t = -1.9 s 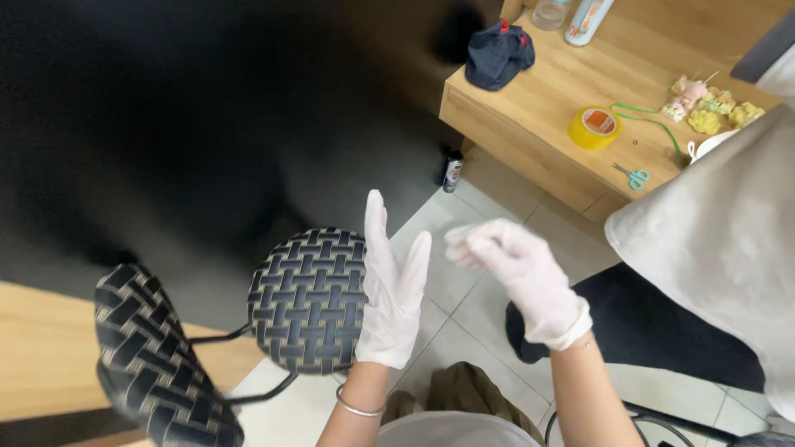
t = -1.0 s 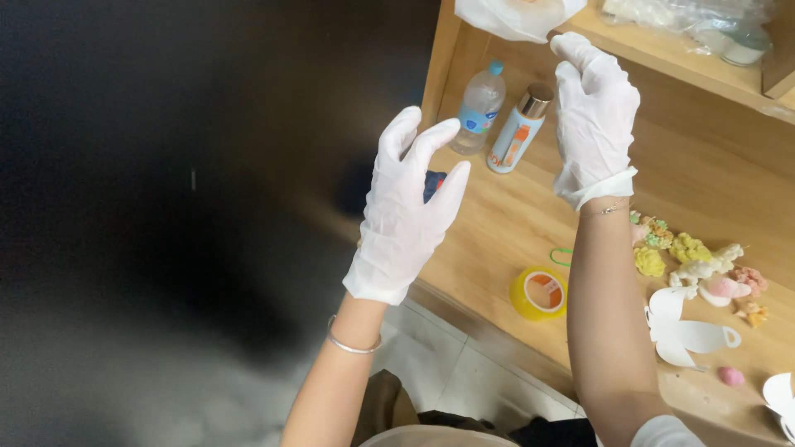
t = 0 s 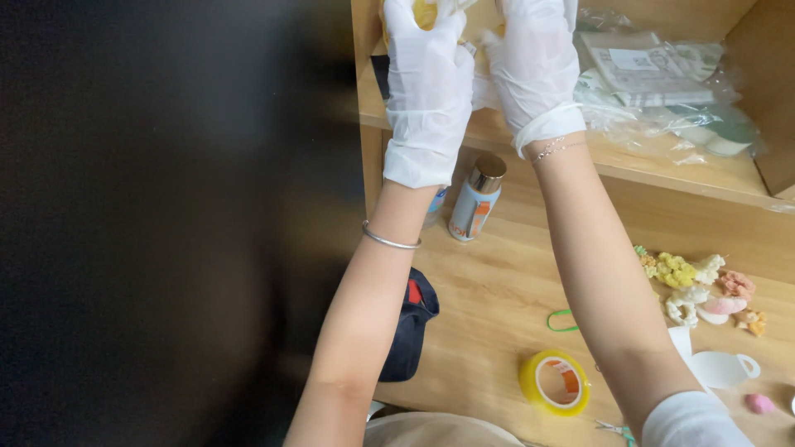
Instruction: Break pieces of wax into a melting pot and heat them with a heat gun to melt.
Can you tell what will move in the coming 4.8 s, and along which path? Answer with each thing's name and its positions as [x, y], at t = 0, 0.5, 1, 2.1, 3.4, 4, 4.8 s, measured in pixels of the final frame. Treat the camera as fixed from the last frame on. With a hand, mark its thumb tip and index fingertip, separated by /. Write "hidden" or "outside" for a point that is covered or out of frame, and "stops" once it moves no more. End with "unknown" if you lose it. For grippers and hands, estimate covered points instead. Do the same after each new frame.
left hand: [460, 43]/[455, 3] [445, 38]/outside [437, 43]/[441, 6] [500, 356]/[493, 282] unknown
right hand: [486, 29]/outside [458, 22]/[466, 10] [453, 42]/[461, 26] [656, 326]/[623, 244] unknown

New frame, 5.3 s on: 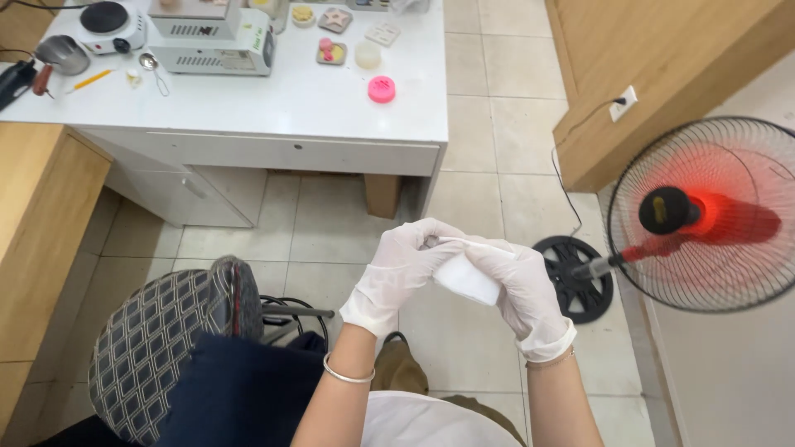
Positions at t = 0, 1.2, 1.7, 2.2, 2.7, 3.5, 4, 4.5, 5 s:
white paper tissue: [467, 273] [185, 36] [134, 34] [121, 30] outside outside outside outside outside
small steel pot with wooden handle: [61, 56] [61, 56] [61, 56] [79, 61] outside outside outside outside outside
left hand: [458, 246]/[459, 243] [86, 66]/[72, 78] [73, 64]/[37, 69] [91, 81]/[75, 87] outside outside outside outside outside
right hand: [478, 249]/[462, 241] [183, 17]/[182, 27] [132, 17]/[137, 27] [122, 16]/[125, 26] outside outside outside outside outside

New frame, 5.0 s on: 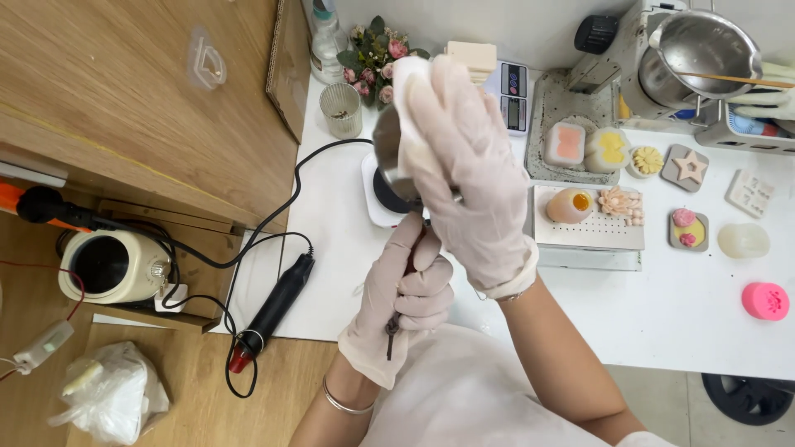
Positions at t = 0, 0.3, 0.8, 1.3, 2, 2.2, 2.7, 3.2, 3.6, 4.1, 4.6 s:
white paper tissue: [410, 106] [473, 105] [445, 94] [482, 160] [439, 122] [428, 152] [431, 149] [443, 110] [443, 119] [432, 188] [473, 166]
small steel pot with wooden handle: [397, 147] [436, 151] [428, 156] [434, 123] [419, 141] [411, 160] [412, 158] [444, 177] [476, 177] [434, 130] [424, 120]
left hand: [413, 215]/[404, 268] [418, 210]/[421, 258] [408, 208]/[414, 250] [422, 186]/[430, 233] [443, 203]/[446, 229] [438, 211]/[439, 235] [440, 215]/[437, 237] [435, 237]/[435, 259] [434, 238]/[436, 270] [411, 193]/[421, 224] [389, 192]/[393, 235]
right hand: [411, 145]/[420, 83] [481, 132]/[490, 83] [464, 124]/[451, 84] [455, 191]/[460, 167] [445, 160]/[454, 109] [430, 195]/[437, 139] [430, 192]/[443, 127] [460, 125]/[459, 132] [479, 118]/[447, 126] [452, 169]/[419, 161] [476, 180]/[493, 134]

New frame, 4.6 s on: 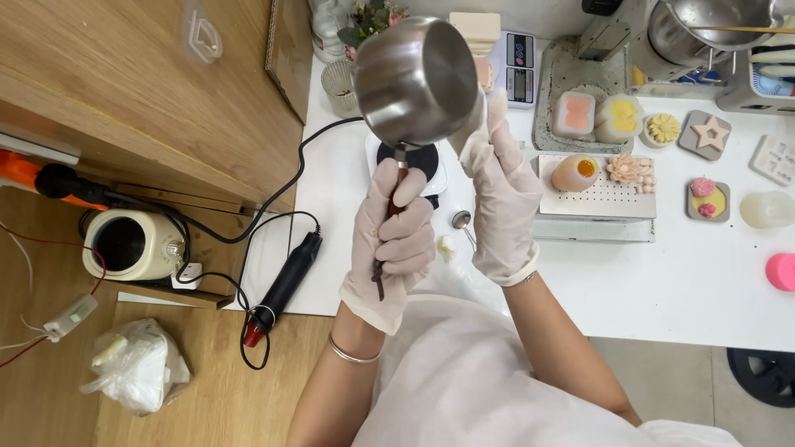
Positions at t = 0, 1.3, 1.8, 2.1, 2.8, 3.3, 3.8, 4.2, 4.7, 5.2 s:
white paper tissue: [472, 134] [428, 167] [509, 158] [507, 251] [513, 278] [435, 289] [324, 191] [322, 206] stops
small steel pot with wooden handle: [415, 82] [483, 139] [439, 137] [392, 149] [401, 139] stops
cream wax slab: [476, 25] [476, 25] [476, 25] [476, 25] [476, 25] [476, 25] [476, 25] [476, 25] [457, 9] [461, 5]
left hand: [386, 163]/[390, 206] [452, 213]/[427, 216] [417, 208]/[402, 214] [397, 206]/[389, 199] [387, 182]/[375, 176] [440, 273]/[443, 257] [361, 195]/[347, 177] [363, 198]/[364, 201] [373, 209]/[369, 213] [375, 200]/[373, 206]
right hand: [475, 148]/[493, 99] [514, 133]/[472, 132] [541, 145]/[523, 134] [528, 233]/[513, 226] [532, 272]/[539, 261] [468, 259]/[462, 236] [494, 257]/[489, 248] [484, 21]/outside [470, 1]/outside outside

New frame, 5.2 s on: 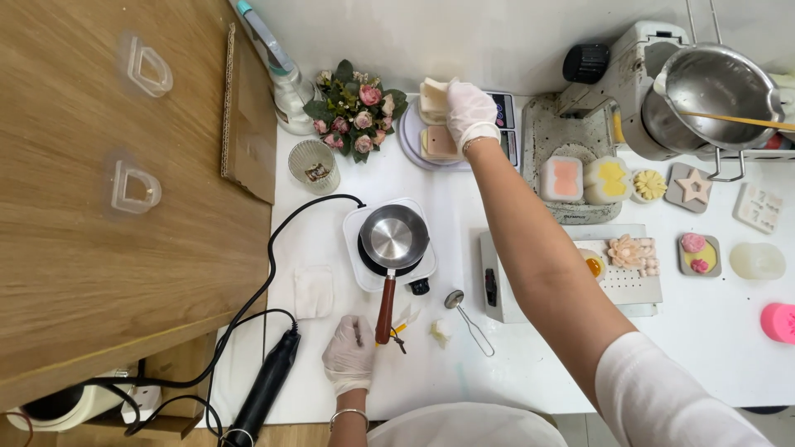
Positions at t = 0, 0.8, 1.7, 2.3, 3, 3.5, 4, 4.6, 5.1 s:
cream wax slab: [436, 93] [432, 280] [391, 327] [366, 360] [347, 339] [383, 341] [330, 346] [337, 354] [330, 357]
left hand: [360, 320]/[358, 325] [331, 344]/[345, 344] [396, 359]/[385, 339] [362, 375]/[364, 365] [364, 368]/[347, 341] [396, 367]/[386, 353] [331, 358]/[328, 332] [338, 365]/[337, 339] [326, 366]/[330, 342]
right hand: [455, 92]/[455, 90] [455, 273]/[444, 273] [403, 333]/[400, 318] [382, 372]/[376, 329] [380, 308]/[388, 279] [382, 356]/[387, 355] [395, 289]/[381, 287] [382, 293]/[375, 288] [380, 310]/[371, 281]

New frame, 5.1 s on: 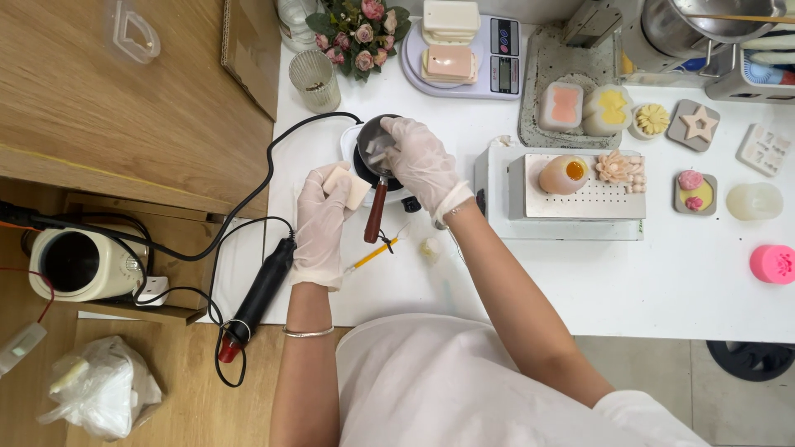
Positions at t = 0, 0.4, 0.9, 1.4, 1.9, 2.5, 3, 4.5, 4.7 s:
cream wax slab: [347, 186] [377, 179] [379, 158] [349, 133] [342, 202] [340, 213] [395, 177] [394, 110] [389, 120]
left hand: [344, 179]/[347, 166] [390, 174]/[383, 167] [390, 154]/[388, 152] [364, 127]/[360, 127] [339, 195]/[339, 178] [335, 213]/[330, 203] [394, 183]/[392, 172] [393, 119]/[385, 112] [388, 124]/[380, 118]
right hand: [391, 149]/[385, 119] [388, 180]/[385, 188] [397, 159]/[401, 172] [407, 121]/[404, 129] [447, 151]/[439, 141] [448, 229]/[441, 222] [403, 180]/[398, 193] [381, 112]/[392, 120] [382, 117]/[394, 130]

